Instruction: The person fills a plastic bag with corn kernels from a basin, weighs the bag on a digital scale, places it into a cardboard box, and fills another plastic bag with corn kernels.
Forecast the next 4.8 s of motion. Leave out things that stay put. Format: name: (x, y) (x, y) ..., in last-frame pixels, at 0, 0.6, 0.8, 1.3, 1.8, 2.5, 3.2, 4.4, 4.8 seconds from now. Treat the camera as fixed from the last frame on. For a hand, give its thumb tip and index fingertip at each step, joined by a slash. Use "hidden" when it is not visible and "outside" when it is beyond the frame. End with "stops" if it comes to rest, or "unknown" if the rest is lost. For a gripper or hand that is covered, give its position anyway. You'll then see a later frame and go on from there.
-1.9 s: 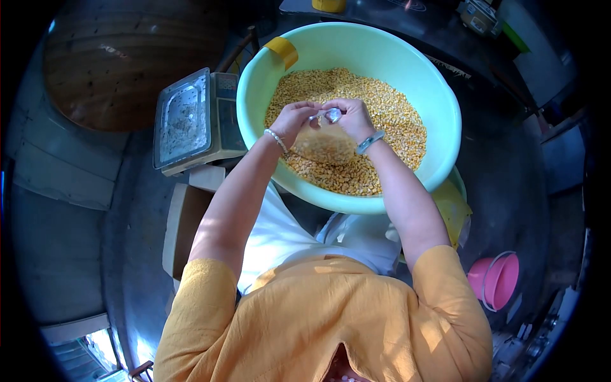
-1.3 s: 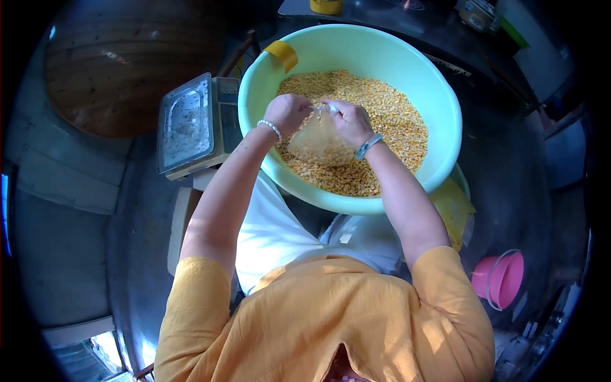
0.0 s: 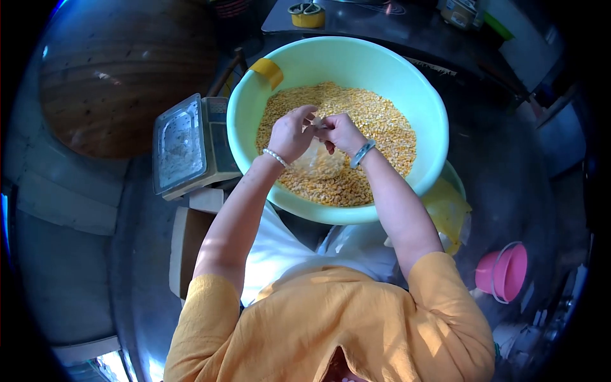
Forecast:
tied plastic bag of corn: (317, 158) (316, 161) (316, 162) (203, 142) (188, 238) hidden hidden (219, 226) (209, 225)
left hand: (312, 129)/(315, 111) (322, 147)/(324, 143) (322, 145)/(323, 145) (179, 112)/(189, 107) (179, 219)/(180, 216) (214, 216)/(213, 212) (228, 230)/(227, 224) (238, 225)/(238, 225) (225, 224)/(225, 222)
right hand: (314, 131)/(315, 136) (313, 131)/(314, 135) (316, 115)/(313, 118) (340, 102)/(334, 105) (331, 112)/(326, 117) (325, 121)/(321, 126) (327, 126)/(323, 131) (339, 141)/(336, 143) (339, 149)/(338, 152)

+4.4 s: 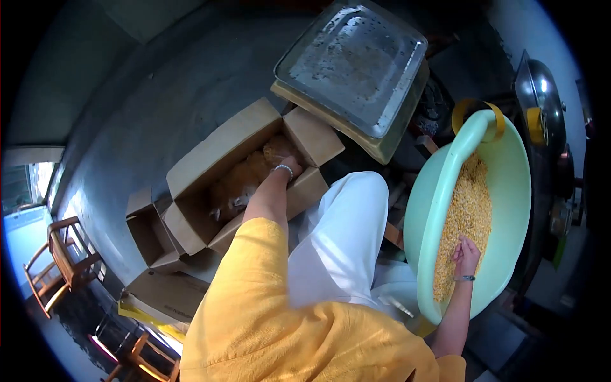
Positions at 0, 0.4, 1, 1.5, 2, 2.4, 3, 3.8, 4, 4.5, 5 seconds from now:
long open cardboard box: (248, 177) (248, 177) (248, 177) (248, 177) (247, 188) (240, 183) (250, 174) (231, 174) (226, 171) (245, 192) (247, 196)
left hand: (299, 168)/(296, 164) (295, 164)/(295, 160) (298, 163)/(295, 159) (274, 159)/(274, 153) (221, 167)/(213, 166) (225, 179)/(224, 174) (250, 203)/(247, 202) (236, 215)/(232, 213) (232, 211)/(229, 208) (252, 238)/(253, 229) (253, 241)/(256, 228)
right hand: (464, 240)/(460, 237) (458, 245)/(454, 243) (453, 244)/(448, 242) (451, 240)/(446, 240) (452, 228)/(448, 226) (458, 237)/(455, 232) (454, 234)/(451, 230) (457, 242)/(455, 237) (456, 242)/(453, 238) (451, 237)/(447, 234) (458, 238)/(455, 234)

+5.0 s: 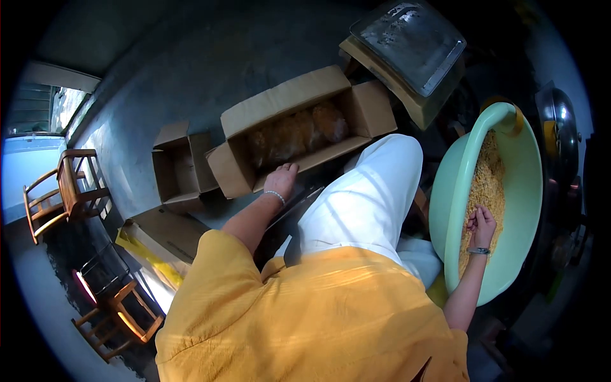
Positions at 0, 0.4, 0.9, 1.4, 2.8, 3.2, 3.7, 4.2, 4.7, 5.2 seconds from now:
long open cardboard box: (296, 132) (293, 124) (296, 125) (370, 157) stops
clear plastic bag: hidden hidden hidden hidden (409, 307) (411, 308) (419, 321) (433, 326) (502, 315) (501, 226)
left hand: (290, 178)/(295, 167) (286, 164)/(285, 155) (284, 171)/(282, 155) (456, 214)/(472, 215) (455, 239)/(453, 225) (456, 240)/(454, 226) (458, 241)/(456, 226) (459, 242)/(456, 227) (480, 254)/(482, 233) (496, 211)/(488, 210)
right hand: (479, 208)/(476, 205) (485, 222)/(481, 218) (466, 264)/(463, 261) (468, 269)/(468, 268) (413, 314)/(415, 313) (426, 308)/(425, 307) (431, 339)/(431, 337) (452, 338)/(452, 335) (519, 335)/(518, 324) (535, 236)/(526, 231)

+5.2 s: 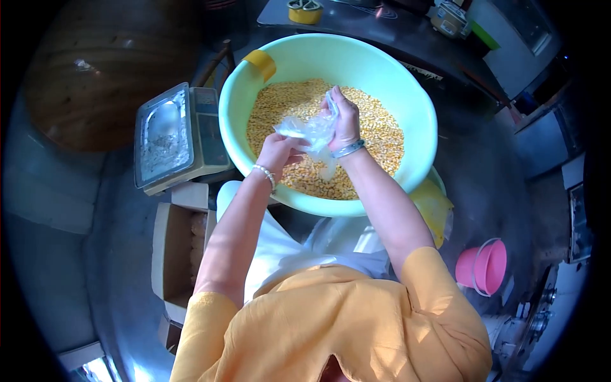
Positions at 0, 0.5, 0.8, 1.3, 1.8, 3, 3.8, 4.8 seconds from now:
clear plastic bag: (313, 134) (304, 144) (304, 158) (323, 145) (317, 144) (325, 154) (322, 153) (308, 145)
left hand: (299, 134)/(301, 139) (273, 133)/(277, 129) (290, 134)/(291, 134) (289, 140)/(289, 139) (293, 138)/(290, 136) (324, 157)/(330, 145) (305, 145)/(296, 143) (295, 130)/(290, 135)
right hand: (336, 88)/(327, 100) (319, 103)/(327, 83) (296, 135)/(292, 132) (343, 130)/(335, 124) (333, 132)/(334, 135) (323, 132)/(325, 136) (326, 129)/(326, 112) (315, 146)/(310, 133)

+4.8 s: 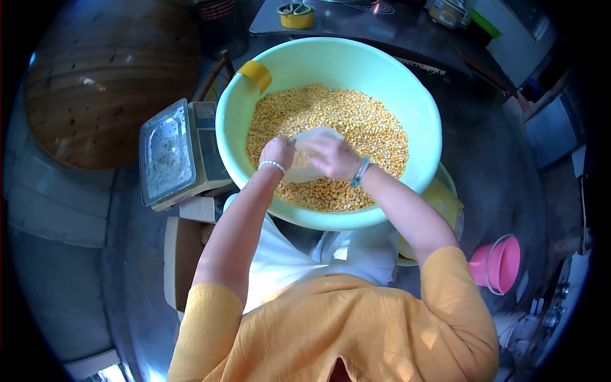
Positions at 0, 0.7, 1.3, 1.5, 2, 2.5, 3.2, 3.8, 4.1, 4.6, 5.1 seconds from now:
left hand: (293, 142)/(289, 147) (290, 174)/(290, 172) (293, 170)/(296, 164) (292, 155)/(282, 141) (291, 155)/(279, 152) (290, 157)/(280, 156) (284, 159)/(278, 152) (284, 158)/(278, 152) (281, 157)/(278, 151) (277, 159)/(277, 152) (287, 148)/(278, 153)
right hand: (312, 159)/(306, 146) (311, 161)/(305, 160) (312, 158)/(308, 154) (324, 178)/(312, 176) (354, 134)/(353, 128) (344, 157)/(350, 153) (351, 149)/(359, 150) (285, 155)/(291, 155) (293, 151)/(292, 152) (304, 188)/(298, 186) (352, 146)/(352, 140)

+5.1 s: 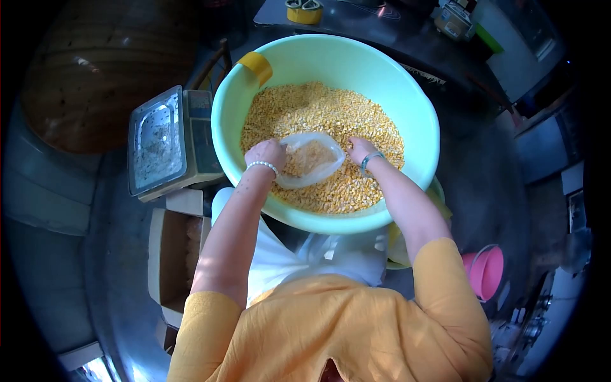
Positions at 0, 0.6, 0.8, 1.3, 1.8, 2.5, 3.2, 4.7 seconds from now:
right hand: (348, 148)/(349, 141) (339, 158)/(344, 157) (339, 155)/(343, 156) (340, 133)/(347, 140) (292, 142)/(298, 144) (309, 180)/(305, 179) (343, 150)/(345, 145) (313, 140)/(316, 150)

